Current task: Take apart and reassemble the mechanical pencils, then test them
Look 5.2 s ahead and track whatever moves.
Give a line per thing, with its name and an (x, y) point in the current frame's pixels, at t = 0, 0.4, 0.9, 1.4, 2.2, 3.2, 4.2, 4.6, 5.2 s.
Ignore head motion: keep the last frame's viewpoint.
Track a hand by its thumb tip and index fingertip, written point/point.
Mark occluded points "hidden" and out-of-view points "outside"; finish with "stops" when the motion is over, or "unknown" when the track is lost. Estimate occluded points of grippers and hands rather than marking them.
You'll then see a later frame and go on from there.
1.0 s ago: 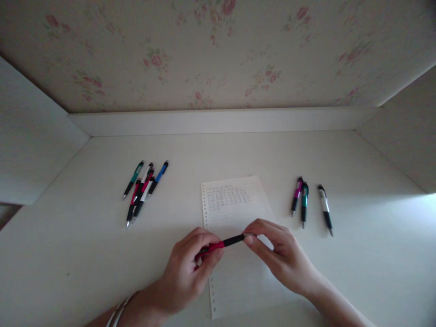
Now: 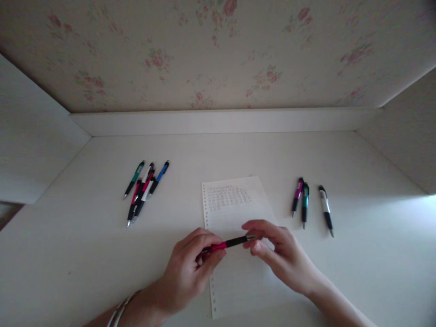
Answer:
pink pen with black grip: (223, 244) (223, 244) (223, 246) (226, 232) (219, 223) (246, 232) (274, 216) (244, 202) (248, 201)
silver cone tip of pink pen: (251, 238) (249, 237) hidden hidden hidden (254, 192) (237, 200) (217, 194) (224, 206)
left hand: (222, 249)/(225, 247) (221, 249)/(224, 246) (221, 250)/(226, 246) (215, 236)/(220, 233) (212, 227)/(211, 218) (228, 255)/(232, 241) (232, 279)/(242, 284) (233, 279)/(240, 284) (235, 277)/(238, 284)
right hand: (247, 241)/(240, 234) (250, 241)/(239, 228) (248, 235)/(252, 254) (252, 222)/(258, 242) (243, 229)/(238, 224) (239, 264)/(241, 217) (268, 201)/(257, 195) (222, 190)/(224, 199) (231, 196)/(231, 204)

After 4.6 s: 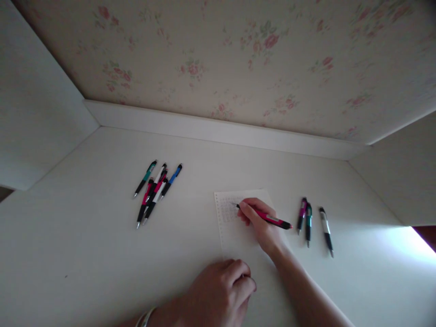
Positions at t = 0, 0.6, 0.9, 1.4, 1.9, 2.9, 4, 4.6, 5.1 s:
pink pen with black grip: (266, 216) (266, 215) (267, 215) (267, 217) (252, 256) (296, 206) (305, 215) stops
silver cone tip of pink pen: (234, 204) (239, 217) (241, 217) (242, 220) (249, 215) (284, 230) hidden hidden (301, 235)
blue pen barrel: (174, 177) (174, 177) (174, 177) (174, 177) (174, 177) (174, 177) (180, 168) (186, 170) (236, 226)
black rubber grip sleeve: (166, 189) (166, 189) (166, 189) (166, 189) (166, 189) (166, 189) hidden hidden (247, 251)
lined sheet of paper: (249, 245) (249, 245) (249, 245) (249, 245) (249, 245) (258, 246) (248, 239) stops
left hand: (246, 292)/(253, 298) (248, 291)/(252, 298) (245, 289)/(250, 296) (245, 290)/(250, 297) outside/(268, 274) (254, 285)/(261, 274) (183, 182)/(181, 174) (192, 174)/(187, 175) (246, 215)/(240, 215)
right hand: (241, 201)/(240, 209) (246, 208)/(247, 216) (248, 208)/(248, 216) (249, 209)/(249, 217) (233, 230)/(245, 246) (290, 207)/(302, 191) (295, 227)/(288, 219) (298, 232)/(286, 226) (262, 241)/(250, 233)

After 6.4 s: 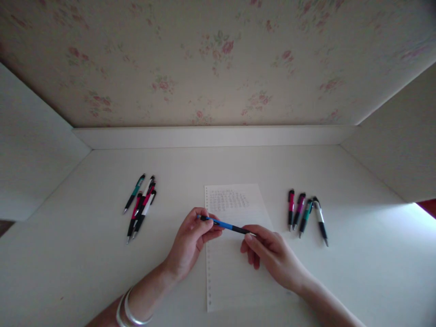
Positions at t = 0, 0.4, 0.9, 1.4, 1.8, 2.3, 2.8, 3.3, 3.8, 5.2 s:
blue pen barrel: (218, 223) (208, 240) (208, 239) (199, 243) (195, 241) (208, 278) (210, 284) (205, 278) (193, 255) (193, 250)
black rubber grip sleeve: (239, 230) (234, 240) (236, 239) (233, 245) (230, 247) (238, 259) (239, 260) (242, 260) (230, 248) (227, 238)
left hand: (214, 220)/(208, 218) (235, 246)/(236, 236) (230, 240)/(234, 233) (227, 237)/(227, 262) (224, 234)/(222, 266) (241, 264)/(241, 281) (241, 267)/(245, 278) (239, 258)/(233, 286) (223, 237)/(219, 271) (220, 231)/(223, 258)
right hand: (244, 234)/(239, 243) (240, 232)/(238, 254) (244, 228)/(248, 256) (239, 240)/(243, 262) (237, 247)/(235, 260) (241, 237)/(249, 267) (242, 233)/(249, 264) (246, 239)/(250, 270) (241, 254)/(238, 247) (242, 240)/(230, 236)

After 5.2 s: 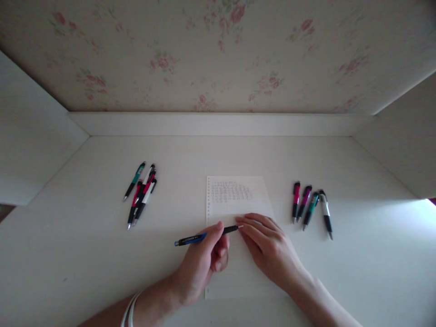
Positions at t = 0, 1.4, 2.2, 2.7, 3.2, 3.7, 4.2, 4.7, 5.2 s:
blue pen barrel: (194, 240) (243, 248) (235, 237) (241, 248) (243, 256) (244, 248) (241, 247) stops
black rubber grip sleeve: (230, 229) (262, 220) (245, 221) stops
black pen front tube: hidden (251, 236) (241, 222) (249, 236) (259, 238) (257, 233) (255, 231) stops
left hand: (222, 221)/(225, 248) (246, 249)/(249, 253) (236, 238)/(237, 239) (248, 256)/(244, 249) (251, 264)/(247, 258) (242, 243)/(246, 268) (240, 241)/(245, 259) stops
right hand: (244, 231)/(232, 227) (265, 215)/(259, 206) (251, 219)/(246, 217) (249, 223)/(244, 240) (250, 227)/(261, 257) (249, 230)/(252, 236) (253, 237)/(251, 226) (255, 230)/(250, 215) (256, 234)/(257, 211)

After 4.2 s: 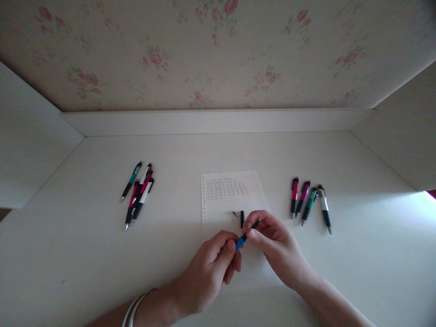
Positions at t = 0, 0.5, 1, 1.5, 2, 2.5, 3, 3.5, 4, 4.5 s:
blue pen barrel: (239, 244) (238, 243) (238, 243) (239, 243) (239, 243) (239, 243) (241, 245) (239, 244) (233, 237) (236, 240)
black pen front tube: (253, 228) (250, 226) (251, 227) (252, 226) (254, 226) (254, 224) (262, 219) (279, 206) (247, 223) (246, 220)
thin pen refill: hidden hidden hidden hidden hidden hidden (249, 235) (253, 229) (242, 220) (247, 227)
left hand: (238, 238)/(243, 256) (237, 237)/(244, 254) (237, 237)/(243, 255) (238, 237)/(242, 255) (238, 238)/(244, 253) (238, 239)/(245, 252) (238, 243)/(251, 235) (237, 242)/(247, 237) (231, 234)/(240, 230) (235, 238)/(244, 237)
right hand: (250, 234)/(248, 223) (252, 227)/(248, 212) (254, 231)/(254, 208) (250, 229)/(254, 212) (251, 232)/(255, 210) (249, 232)/(254, 214) (262, 223)/(263, 203) (276, 206)/(283, 199) (250, 219)/(248, 210) (255, 217)/(249, 225)

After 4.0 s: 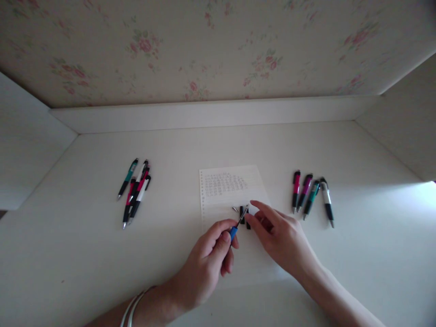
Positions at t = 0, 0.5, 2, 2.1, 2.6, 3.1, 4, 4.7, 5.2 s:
blue pen barrel: (232, 233) (236, 236) (238, 237) (239, 237) (242, 238) (237, 239) (224, 216) (232, 215) (232, 215)
thin pen refill: (242, 216) (247, 223) (270, 211) (262, 214) (255, 215) stops
left hand: (230, 231)/(239, 226) (235, 235)/(243, 233) (237, 237)/(244, 233) (237, 237)/(245, 233) (242, 242)/(242, 231) (234, 255)/(233, 228) (216, 229)/(233, 216) (256, 305)/(241, 315) (253, 305)/(245, 316)
right hand: (250, 215)/(248, 206) (254, 213)/(249, 221) (265, 198)/(269, 214) (257, 202)/(263, 220) (251, 216)/(248, 229) (247, 223)/(247, 232) (257, 209)/(260, 216) (262, 203)/(280, 227) (260, 205)/(280, 227)

